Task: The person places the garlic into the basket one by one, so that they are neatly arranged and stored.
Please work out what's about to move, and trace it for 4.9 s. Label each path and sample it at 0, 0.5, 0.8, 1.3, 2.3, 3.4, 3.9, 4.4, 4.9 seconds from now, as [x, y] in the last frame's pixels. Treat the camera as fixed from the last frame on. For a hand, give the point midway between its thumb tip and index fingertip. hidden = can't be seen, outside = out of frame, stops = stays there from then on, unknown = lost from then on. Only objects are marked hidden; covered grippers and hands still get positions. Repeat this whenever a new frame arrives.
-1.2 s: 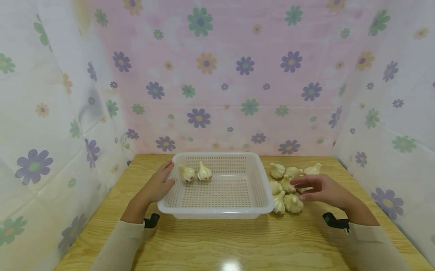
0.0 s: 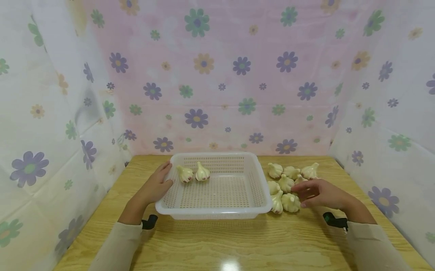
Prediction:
white garlic bulb: [291, 202] [291, 202] [290, 202] [290, 202] [293, 198] [293, 187] [286, 178] [270, 165] [257, 160]
right hand: [302, 197] [299, 199] [298, 200] [298, 200] [301, 194] [303, 185] [296, 177] [280, 165] [266, 160]

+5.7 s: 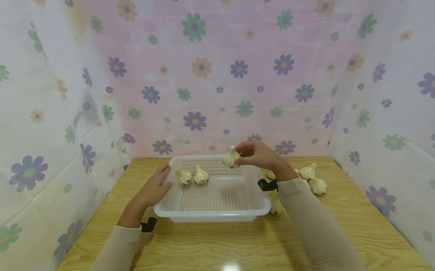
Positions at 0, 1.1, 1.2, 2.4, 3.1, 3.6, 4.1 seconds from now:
white garlic bulb: [231, 158] [219, 169] [218, 169] [216, 175] stops
right hand: [238, 158] [225, 168] [224, 169] [223, 174] stops

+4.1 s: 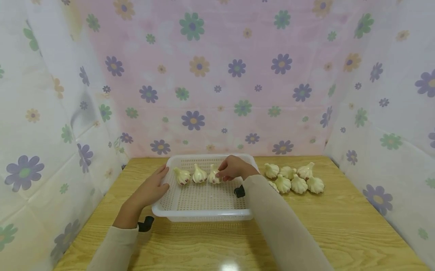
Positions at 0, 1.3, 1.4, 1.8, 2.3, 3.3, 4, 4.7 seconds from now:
right hand: [221, 175] [222, 164] [224, 163] [228, 160] [239, 157] [283, 173] [285, 190] [280, 197]

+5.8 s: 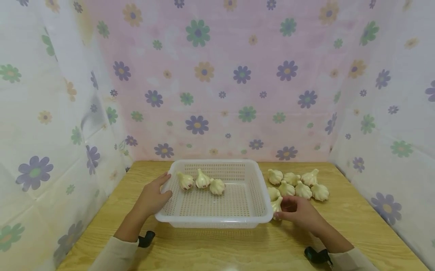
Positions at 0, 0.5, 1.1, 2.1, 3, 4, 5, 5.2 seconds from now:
white garlic bulb: [276, 209] [276, 209] [278, 201] [274, 181] [246, 165] [234, 171] [231, 178] [230, 181]
right hand: [281, 210] [281, 210] [285, 203] [282, 181] [251, 167] [239, 172] [236, 180] [234, 180]

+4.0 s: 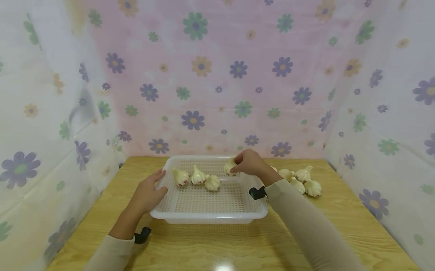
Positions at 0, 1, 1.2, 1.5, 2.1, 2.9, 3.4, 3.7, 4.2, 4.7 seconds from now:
white garlic bulb: [230, 168] [227, 174] [226, 178] [226, 178] [227, 177] [231, 177] stops
right hand: [235, 168] [232, 177] [230, 177] [232, 179] [235, 177] [239, 170] [239, 163] [245, 160] [271, 160] [297, 162]

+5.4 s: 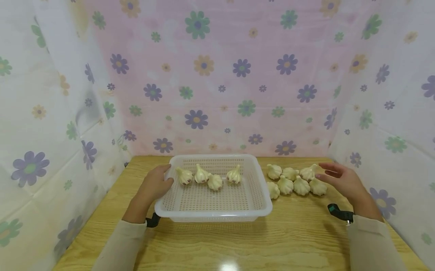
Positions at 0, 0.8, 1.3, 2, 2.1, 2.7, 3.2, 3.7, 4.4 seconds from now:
white garlic bulb: [319, 187] [319, 187] [317, 187] [318, 187] [318, 187] [318, 187] [321, 185] [322, 179] [317, 173]
right hand: [323, 170] [324, 181] [324, 182] [322, 184] [322, 184] [321, 185] [325, 184] [328, 180] [324, 172]

